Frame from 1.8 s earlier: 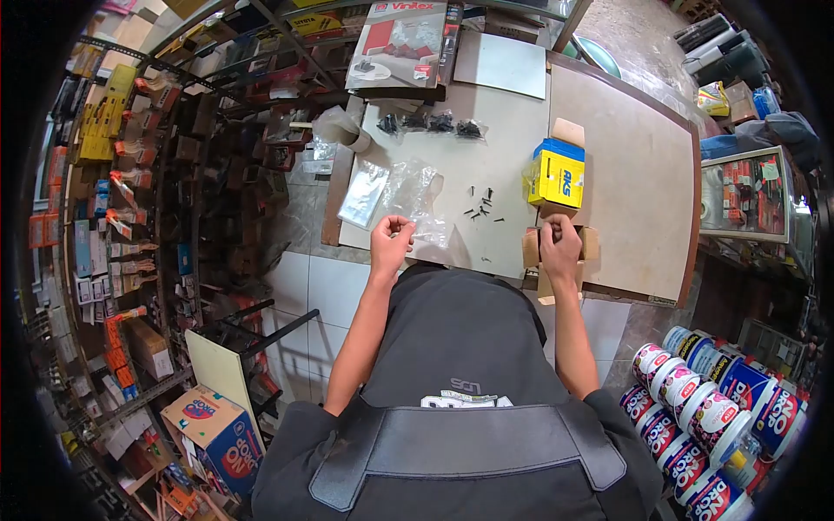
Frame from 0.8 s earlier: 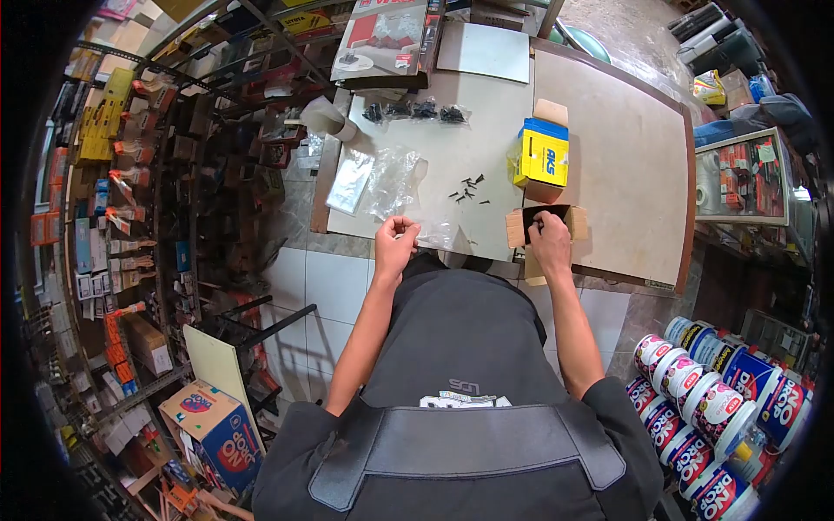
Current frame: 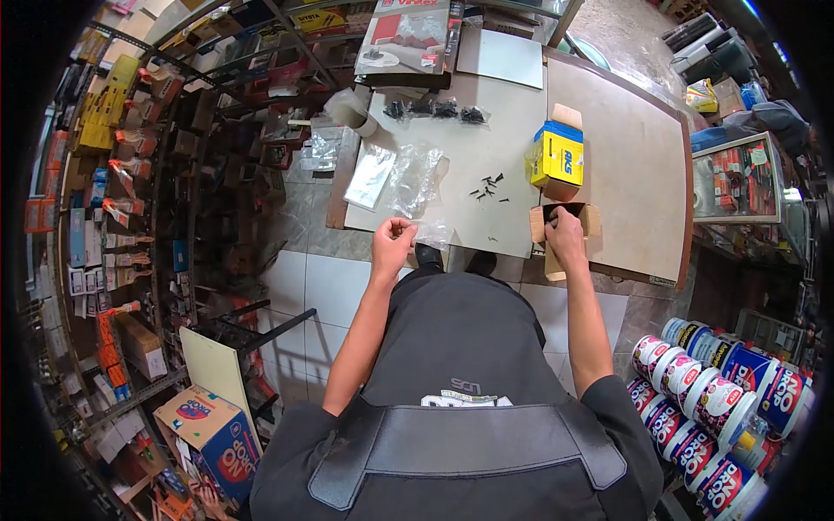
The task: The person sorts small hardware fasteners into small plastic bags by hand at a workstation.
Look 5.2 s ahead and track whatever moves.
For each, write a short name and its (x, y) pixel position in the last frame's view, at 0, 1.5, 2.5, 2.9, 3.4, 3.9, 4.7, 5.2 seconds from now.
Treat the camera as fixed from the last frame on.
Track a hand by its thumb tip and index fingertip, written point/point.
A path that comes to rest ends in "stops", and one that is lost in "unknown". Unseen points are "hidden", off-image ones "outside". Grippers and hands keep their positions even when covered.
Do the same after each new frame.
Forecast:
small clear plastic bag: (433, 234) (403, 233) (452, 229) (452, 228) (451, 227) (449, 227) (444, 226) (431, 230)
pinch of black screws: (551, 221) (487, 185) hidden hidden hidden hidden hidden hidden
pinch of black screws: hidden hidden hidden hidden hidden (564, 218) (567, 207) (505, 180)
left hand: (417, 226)/(412, 225) (386, 227)/(382, 227) (435, 220)/(430, 219) (436, 219)/(431, 218) (435, 218)/(429, 215) (433, 218)/(428, 217) (427, 216)/(423, 215) (415, 223)/(409, 222)
right hand: (551, 223)/(555, 216) (494, 191)/(490, 183) (570, 225)/(571, 213) (565, 229)/(570, 212) (561, 227)/(570, 214) (563, 225)/(566, 217) (571, 200)/(566, 199) (503, 179)/(503, 181)

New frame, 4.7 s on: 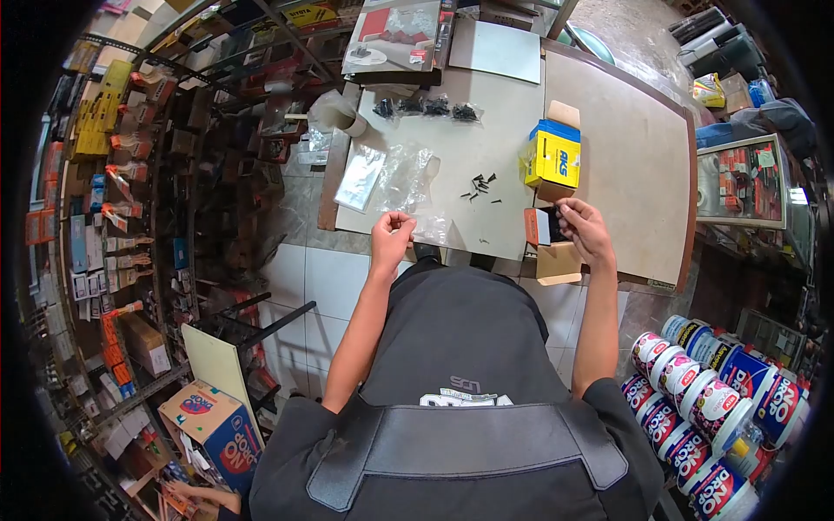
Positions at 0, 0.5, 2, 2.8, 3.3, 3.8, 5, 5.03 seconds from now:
small clear plastic bag: (431, 231) (418, 235) (427, 236) (426, 238) (415, 243) (422, 238) (436, 232) (436, 232)
pinch of black screws: (559, 212) (497, 182) hidden hidden hidden hidden hidden hidden
pinch of black screws: hidden hidden hidden (549, 214) (493, 184) hidden hidden hidden
left hand: (414, 221)/(410, 220) (401, 228)/(396, 227) (409, 228)/(405, 227) (410, 233)/(405, 231) (398, 238)/(394, 238) (404, 232)/(400, 232) (422, 224)/(417, 223) (422, 224)/(417, 223)
right hand: (563, 206)/(558, 204) (494, 181)/(494, 183) (546, 230)/(549, 227) (551, 209)/(549, 211) (497, 184)/(498, 184) (563, 216)/(562, 209) (571, 234)/(571, 229) (571, 233)/(570, 229)

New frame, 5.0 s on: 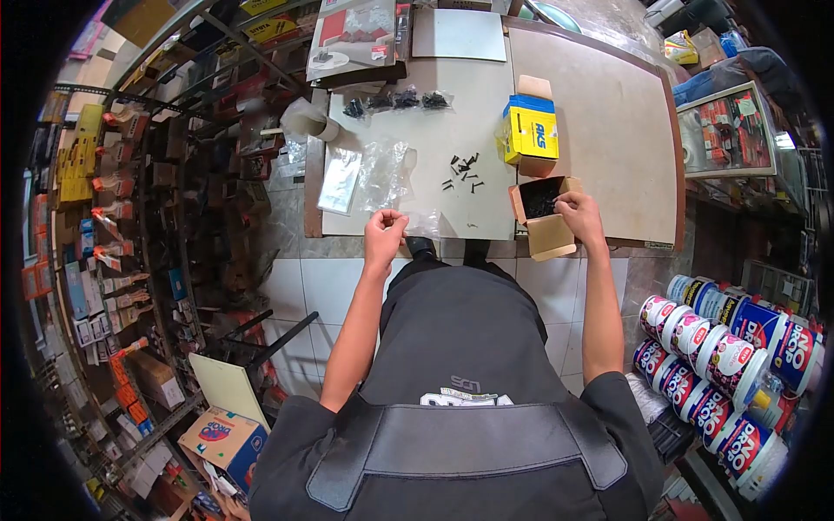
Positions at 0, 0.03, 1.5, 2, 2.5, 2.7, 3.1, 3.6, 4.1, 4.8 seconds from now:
small clear plastic bag: (421, 223) (421, 222) (407, 234) (417, 228) (416, 228) (415, 226) (414, 224) stops
left hand: (405, 217)/(401, 217) (406, 217)/(401, 216) (390, 231)/(386, 231) (399, 223)/(395, 223) (397, 223)/(393, 222) (397, 221)/(392, 221) (396, 220)/(391, 220) stops
right hand: (559, 205)/(558, 200) (559, 205)/(557, 201) (509, 160)/(506, 158) (535, 212)/(547, 199) (539, 206)/(545, 200) (540, 205)/(545, 201) (549, 195)/(547, 192) (555, 191)/(544, 192) (550, 191)/(542, 188) (544, 185)/(535, 188)

